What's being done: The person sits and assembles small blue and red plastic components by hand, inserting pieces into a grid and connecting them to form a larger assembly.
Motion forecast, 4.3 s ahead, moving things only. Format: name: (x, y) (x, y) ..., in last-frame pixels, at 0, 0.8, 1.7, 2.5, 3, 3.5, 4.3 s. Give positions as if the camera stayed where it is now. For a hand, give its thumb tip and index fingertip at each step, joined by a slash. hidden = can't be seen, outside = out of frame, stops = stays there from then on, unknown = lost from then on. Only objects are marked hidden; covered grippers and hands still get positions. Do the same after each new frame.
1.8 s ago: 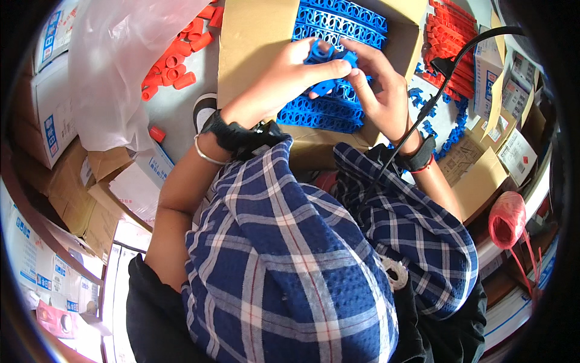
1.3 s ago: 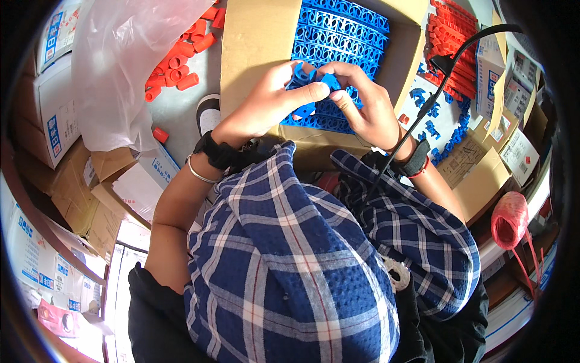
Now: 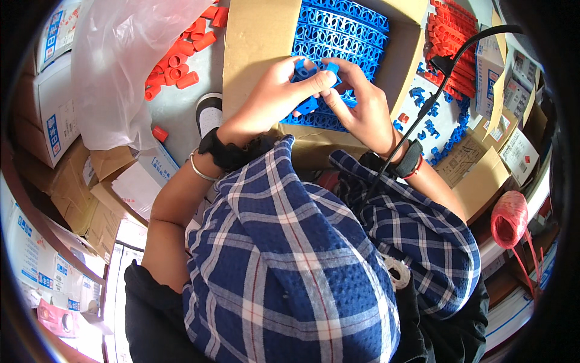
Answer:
bunch of small blue plastic clips: (305, 83) (308, 89) (307, 84) (306, 84) (297, 88) (277, 64) (277, 64)
small blue plastic clip: (332, 73) (339, 87) (336, 82) (341, 80) (351, 60) (328, 69) (322, 75)
left hand: (329, 78)/(321, 83) (331, 87)/(325, 97) (333, 79)/(328, 90) (334, 87)/(328, 92) (310, 53)/(311, 76) (276, 27)/(288, 55) (275, 31)/(290, 55)
right hand: (324, 92)/(330, 63) (326, 102)/(332, 86) (326, 92)/(344, 78) (338, 85)/(334, 69) (354, 62)/(345, 53) (328, 69)/(334, 61) (315, 76)/(322, 72)

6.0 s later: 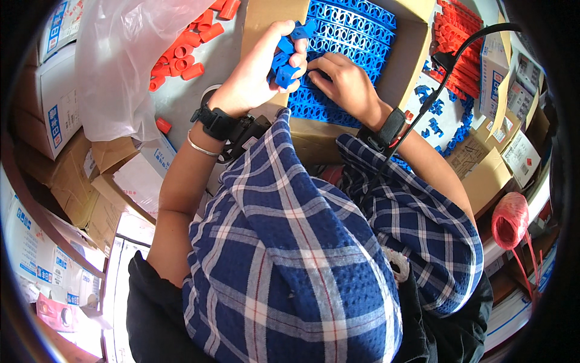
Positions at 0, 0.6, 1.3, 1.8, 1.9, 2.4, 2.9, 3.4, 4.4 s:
bunch of small blue plastic clips: (286, 57) (286, 57) (286, 56) (284, 55) (284, 55) (284, 54) (301, 79) (306, 73) (292, 74)
small blue plastic clip: hidden hidden hidden hidden hidden hidden hidden (350, 49) (335, 69)
left hand: (286, 24)/(298, 49) (284, 24)/(298, 50) (285, 24)/(299, 49) (286, 20)/(296, 47) (285, 20)/(295, 47) (286, 21)/(295, 47) (322, 44)/(320, 69) (334, 63)/(321, 77) (310, 35)/(307, 58)
right hand: (314, 76)/(315, 70) (312, 74)/(311, 68) (311, 74)/(311, 69) (310, 70)/(311, 67) (310, 70)/(311, 66) (317, 76)/(314, 64) (343, 62)/(346, 35) (348, 60)/(354, 47) (339, 75)/(337, 62)

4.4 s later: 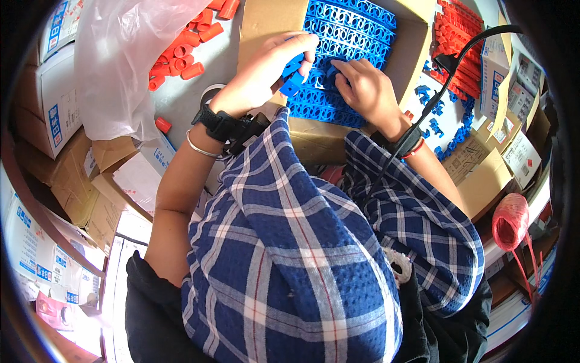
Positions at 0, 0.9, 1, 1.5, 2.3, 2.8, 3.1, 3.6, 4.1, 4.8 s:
right hand: (340, 77)/(338, 64) (334, 81)/(335, 75) (334, 81)/(335, 75) (333, 79)/(332, 70) (336, 78)/(340, 79) (333, 80)/(335, 74) (332, 79)/(332, 74) stops

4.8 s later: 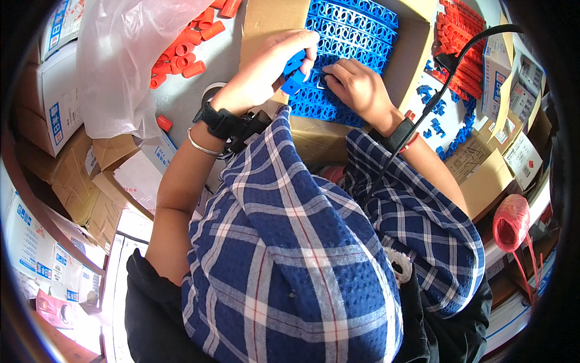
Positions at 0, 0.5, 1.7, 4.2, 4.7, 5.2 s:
right hand: (330, 80)/(331, 74) (319, 91)/(323, 66) (355, 77)/(355, 61) (348, 81)/(350, 77) stops

